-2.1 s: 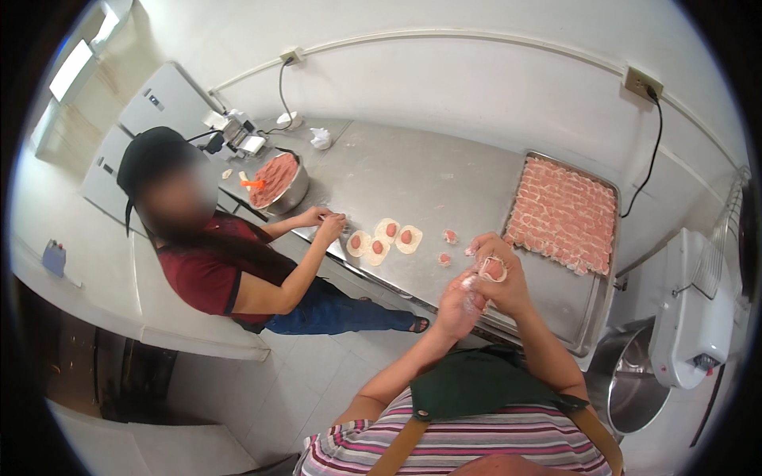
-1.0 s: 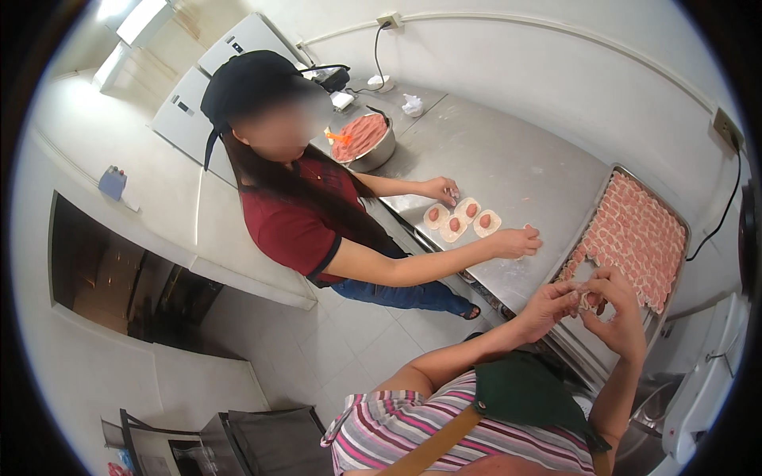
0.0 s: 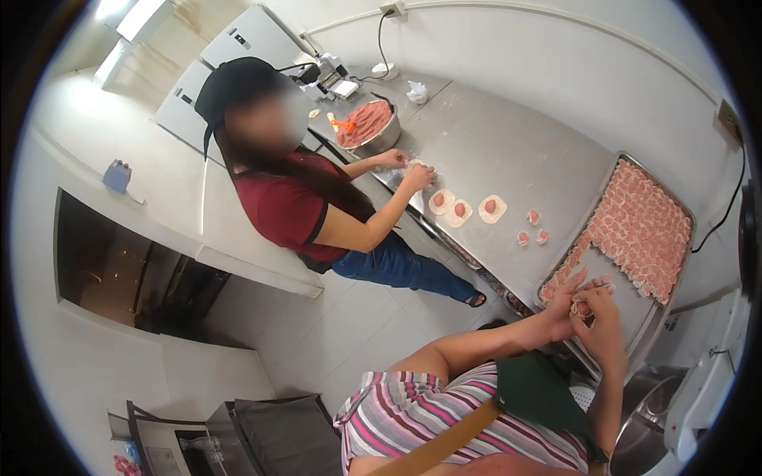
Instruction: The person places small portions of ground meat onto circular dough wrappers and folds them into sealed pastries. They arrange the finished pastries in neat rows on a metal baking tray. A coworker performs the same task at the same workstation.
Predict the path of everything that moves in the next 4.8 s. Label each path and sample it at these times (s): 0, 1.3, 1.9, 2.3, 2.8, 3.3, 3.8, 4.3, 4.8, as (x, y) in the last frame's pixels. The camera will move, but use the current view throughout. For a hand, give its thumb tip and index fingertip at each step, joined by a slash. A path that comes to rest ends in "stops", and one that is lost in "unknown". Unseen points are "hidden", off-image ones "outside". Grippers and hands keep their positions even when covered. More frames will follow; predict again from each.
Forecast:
open-topped meat dumpling: (581, 308) (576, 299) (582, 312) (598, 337) (641, 303) (643, 304) (642, 300) (650, 297) (650, 297)
left hand: (581, 267)/(607, 278) (578, 251)/(601, 262) (599, 269)/(619, 287) (599, 292)/(614, 311) (558, 291)/(569, 299) (531, 256)/(544, 263) (539, 261)/(550, 267) (485, 267)/(483, 261) (482, 248)/(487, 249)
right hand: (576, 318)/(579, 301) (571, 307)/(567, 285) (579, 321)/(581, 297) (596, 349)/(600, 335) (636, 308)/(643, 306) (637, 307)/(651, 302) (633, 298)/(653, 299) (561, 256)/(562, 240) (553, 251)/(552, 239)

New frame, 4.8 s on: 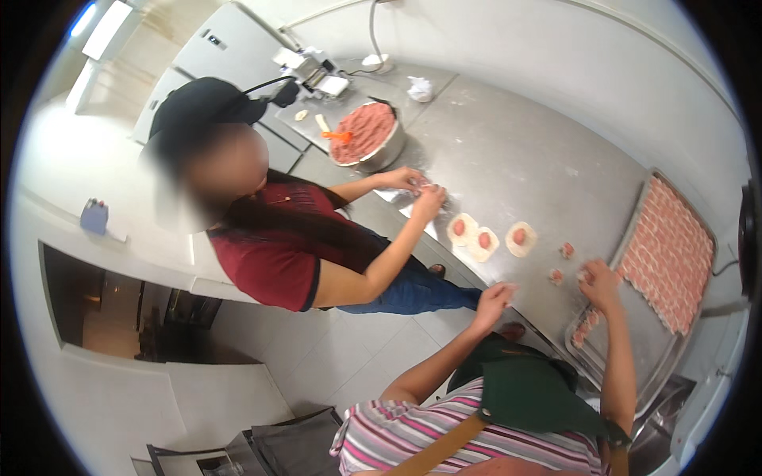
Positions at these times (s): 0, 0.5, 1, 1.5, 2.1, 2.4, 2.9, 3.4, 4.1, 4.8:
open-topped meat dumpling: (583, 275) (600, 316) (596, 319) (591, 316) (589, 319) (615, 349) (639, 385) (664, 356) hidden hidden
left hand: (512, 285)/(516, 283) (564, 257)/(553, 215) (511, 196)/(477, 175) (512, 203)/(479, 181) (589, 153)/(584, 128) (619, 287)/(624, 278) (622, 347)/(624, 346) (634, 360)/(635, 358) (620, 360)/(621, 358) (481, 351)/(475, 346)
right hand: (586, 284)/(585, 270) (597, 323)/(603, 308) (593, 326)/(599, 312) (589, 327)/(595, 311) (588, 333)/(595, 317) (604, 361)/(614, 351) (619, 390)/(629, 380) (644, 356)/(651, 354) (654, 342)/(668, 328) (545, 334)/(540, 318)

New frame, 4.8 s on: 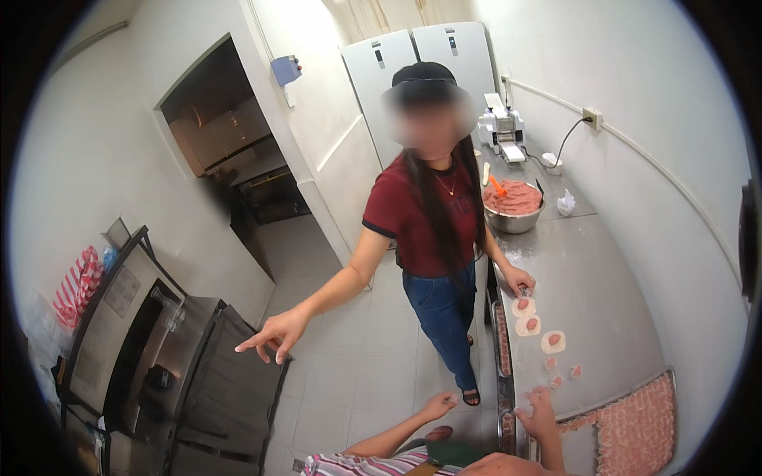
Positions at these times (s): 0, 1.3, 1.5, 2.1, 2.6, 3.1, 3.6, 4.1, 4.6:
left hand: (459, 402)/(457, 397) (538, 400)/(544, 389) (548, 397)/(554, 384) (569, 379)/(571, 362) (569, 369)/(568, 356) (565, 372)/(566, 359) (568, 381)/(569, 366) (567, 383)/(568, 366) (564, 385)/(565, 382)
right hand: (520, 413)/(527, 398) (530, 406)/(531, 399) (541, 402)/(541, 397) (562, 382)/(561, 388) (569, 386)/(571, 387) (568, 384)/(570, 381) (555, 392)/(554, 384) (554, 389)/(555, 390) (576, 389)/(578, 386)

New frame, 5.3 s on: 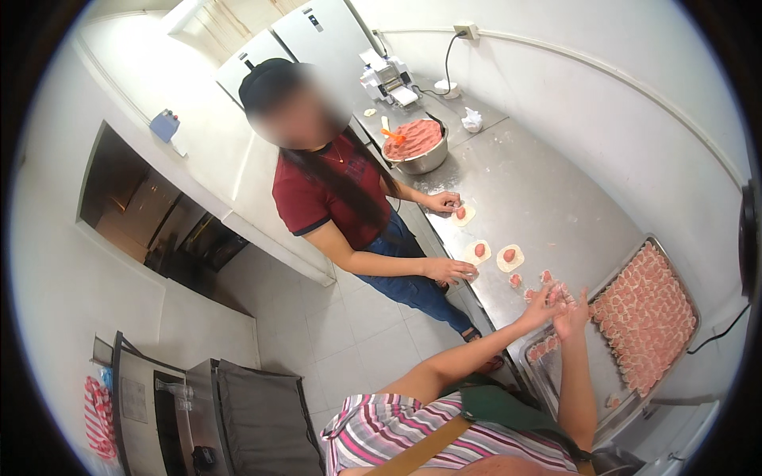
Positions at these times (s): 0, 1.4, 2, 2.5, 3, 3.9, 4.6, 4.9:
open-topped meat dumpling: (613, 400) (613, 402) (600, 401) (593, 429) (594, 434) (630, 395) (632, 397) hidden
left hand: (559, 295)/(557, 284) (542, 269)/(549, 262) (588, 317)/(605, 301) (598, 335)/(626, 310) (607, 353)/(635, 329) (622, 387)/(631, 385) (577, 362)/(592, 347) (535, 331)/(533, 329)
right hand: (583, 286)/(563, 285) (600, 406)/(617, 405) (592, 404)/(601, 400) (582, 431)/(592, 428) (582, 436)/(591, 433) (617, 399)/(623, 402) (626, 395)/(634, 396) (574, 378)/(579, 376)

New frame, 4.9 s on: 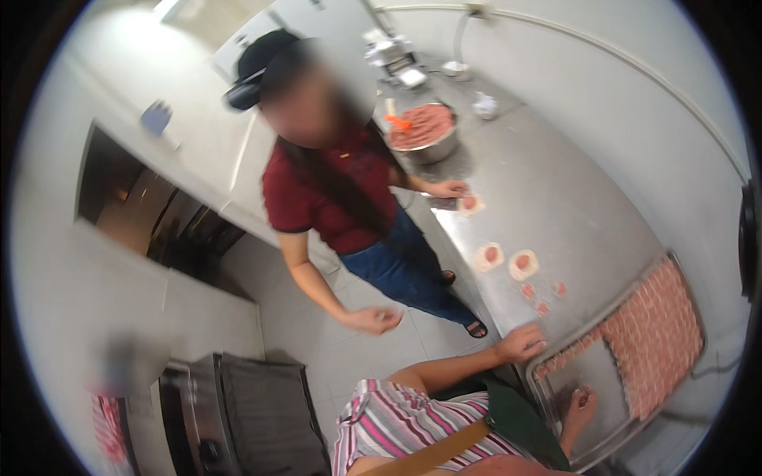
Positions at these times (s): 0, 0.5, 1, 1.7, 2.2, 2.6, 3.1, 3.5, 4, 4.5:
right hand: (579, 391)/(584, 388) (571, 368)/(574, 371) (575, 369)/(574, 373) (575, 372)/(573, 373) (576, 369)/(574, 372) (575, 372)/(575, 379) (582, 370)/(580, 377) stops

